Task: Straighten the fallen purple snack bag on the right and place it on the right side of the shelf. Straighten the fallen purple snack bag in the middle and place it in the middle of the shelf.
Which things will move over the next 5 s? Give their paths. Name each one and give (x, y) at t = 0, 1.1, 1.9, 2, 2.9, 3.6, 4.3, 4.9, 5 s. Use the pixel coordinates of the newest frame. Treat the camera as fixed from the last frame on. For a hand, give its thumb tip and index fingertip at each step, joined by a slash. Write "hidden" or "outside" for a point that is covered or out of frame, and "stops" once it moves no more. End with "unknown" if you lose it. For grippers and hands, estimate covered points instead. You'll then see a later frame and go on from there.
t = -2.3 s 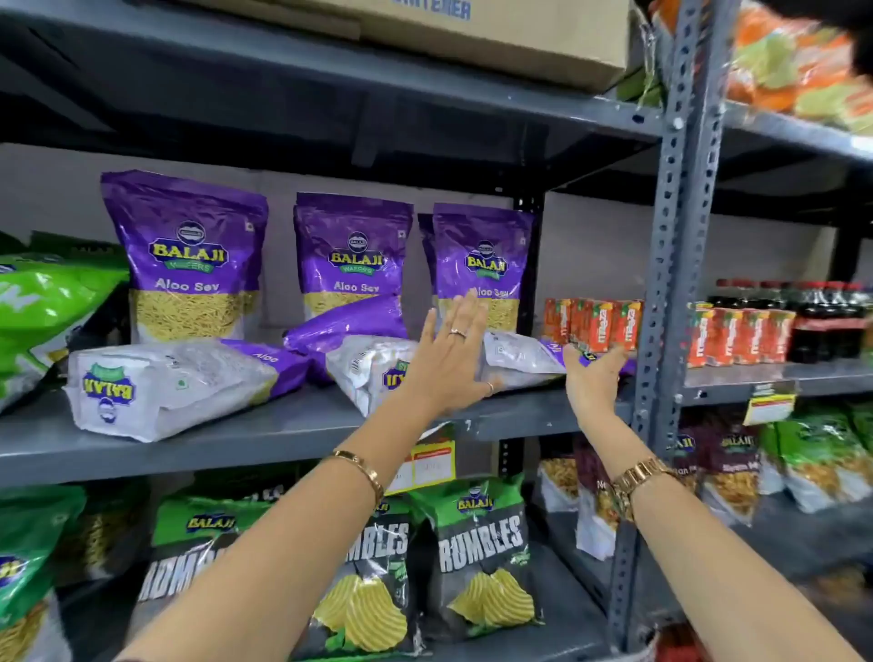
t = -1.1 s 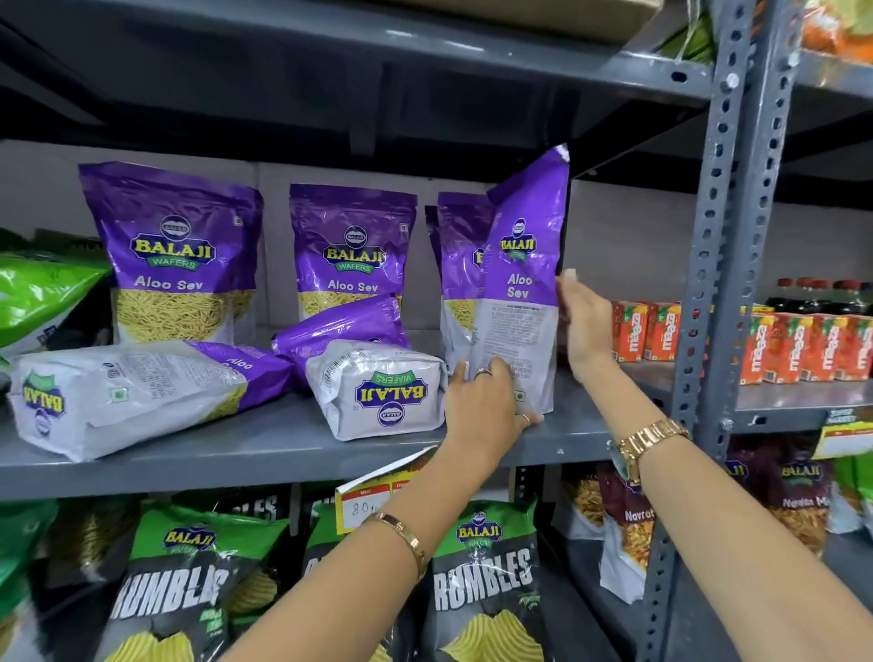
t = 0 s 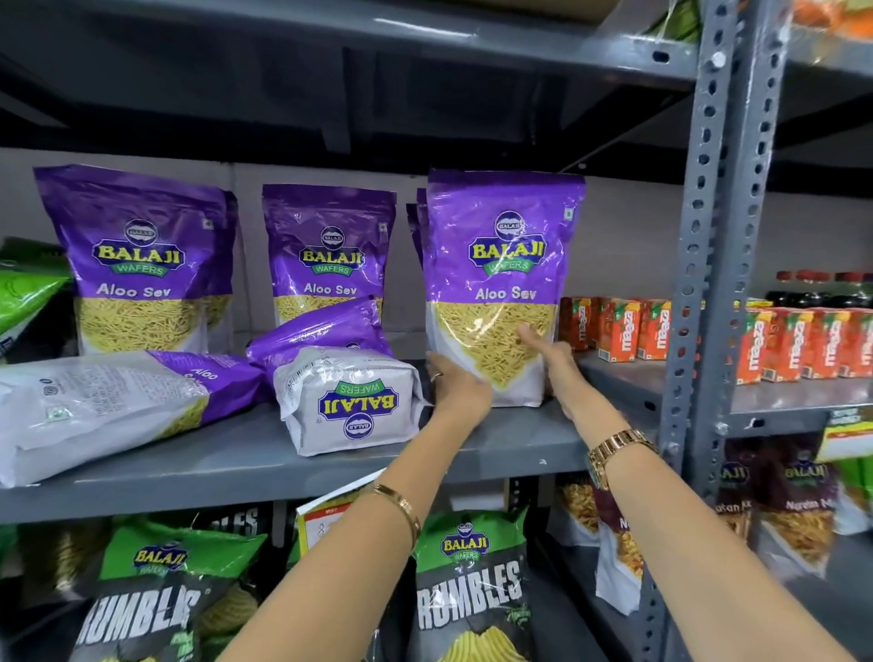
purple Balaji Aloo Sev bag: (498, 289) (529, 286) (541, 290) stops
purple Balaji Aloo Sev bag: (338, 378) (338, 378) (353, 372) (352, 373) (341, 291) (345, 291) (334, 293) stops
left hand: (483, 381)/(426, 352) (506, 396)/(457, 349) (330, 361)/(308, 392) (328, 363)/(308, 391) (312, 399)/(283, 353) (308, 345)/(290, 356) (338, 376)/(300, 350) (293, 359)/(287, 336) (291, 353)/(291, 345)
right hand: (513, 323)/(521, 335) (572, 341)/(588, 341) (371, 347)/(375, 380) (372, 355)/(375, 381) (361, 364)/(371, 338) (399, 316)/(368, 318) (369, 324)/(352, 336) (355, 349)/(381, 348) (350, 357)/(386, 344)

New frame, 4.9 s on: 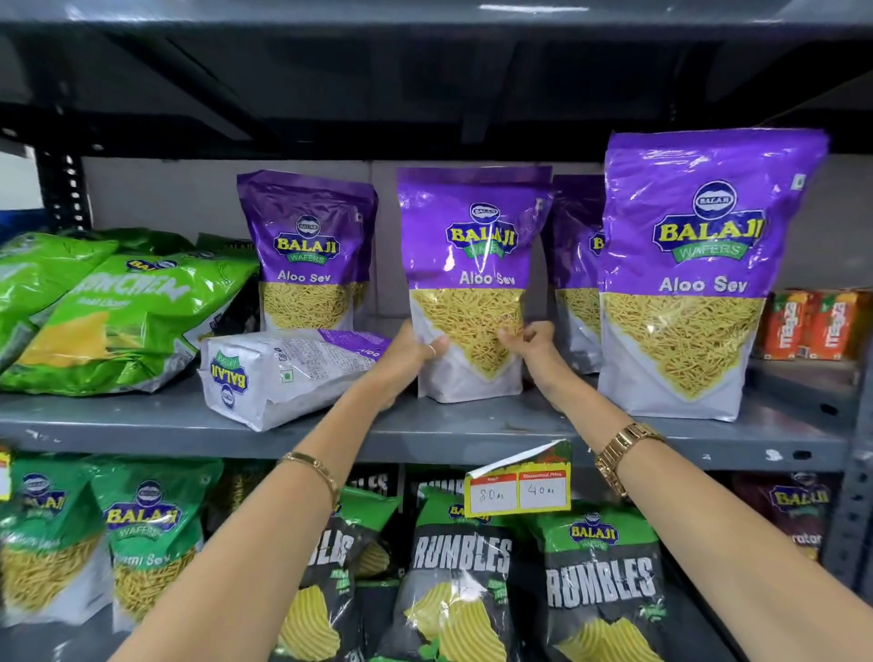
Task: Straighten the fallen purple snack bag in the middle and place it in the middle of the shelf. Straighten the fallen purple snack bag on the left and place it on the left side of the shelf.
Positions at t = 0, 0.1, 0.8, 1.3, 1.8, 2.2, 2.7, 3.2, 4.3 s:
purple Balaji Aloo Sev bag: (289, 374) (289, 374) (289, 374) (289, 374) (289, 374) (285, 375) (298, 299) (301, 282) (288, 283)
left hand: (443, 339)/(438, 319) (440, 334)/(437, 328) (437, 345)/(426, 330) (421, 349)/(395, 320) (281, 304)/(259, 300) (250, 339)/(243, 352) (235, 332)/(242, 321) (279, 378)/(256, 342) (253, 316)/(276, 326)
right hand: (495, 334)/(519, 333) (490, 341)/(521, 330) (490, 350)/(531, 328) (520, 346)/(554, 313) (339, 348)/(369, 365) (311, 352)/(339, 354) (314, 334)/(342, 304) (332, 340)/(340, 294) (309, 300)/(322, 321)

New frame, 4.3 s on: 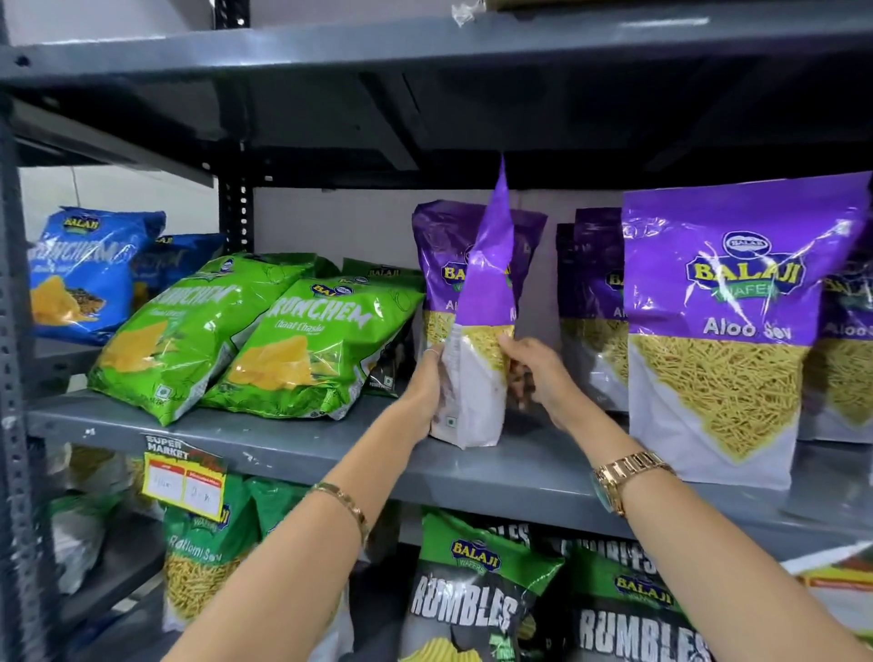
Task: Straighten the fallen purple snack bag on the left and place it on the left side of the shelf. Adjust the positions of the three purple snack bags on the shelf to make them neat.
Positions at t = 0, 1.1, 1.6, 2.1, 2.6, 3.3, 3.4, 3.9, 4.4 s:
purple Balaji Aloo Sev bag: (730, 330) (730, 330) (730, 330) (730, 330) (722, 329) (703, 324) (705, 324) (693, 325) (693, 325)
purple Balaji Aloo Sev bag: (480, 317) (477, 306) (480, 304) (475, 303) stops
left hand: (436, 348)/(465, 361) (426, 378)/(428, 388) (425, 393)/(424, 401) (430, 381)/(395, 345) (678, 457)/(607, 360) (680, 424)/(618, 331) (698, 428)/(653, 328) outside/(847, 413) outside/(841, 424)
right hand: (499, 336)/(511, 359) (477, 373)/(509, 367) (476, 397)/(513, 372) (537, 366)/(574, 340) (755, 388)/(826, 378) (841, 397)/outside outside outside outside

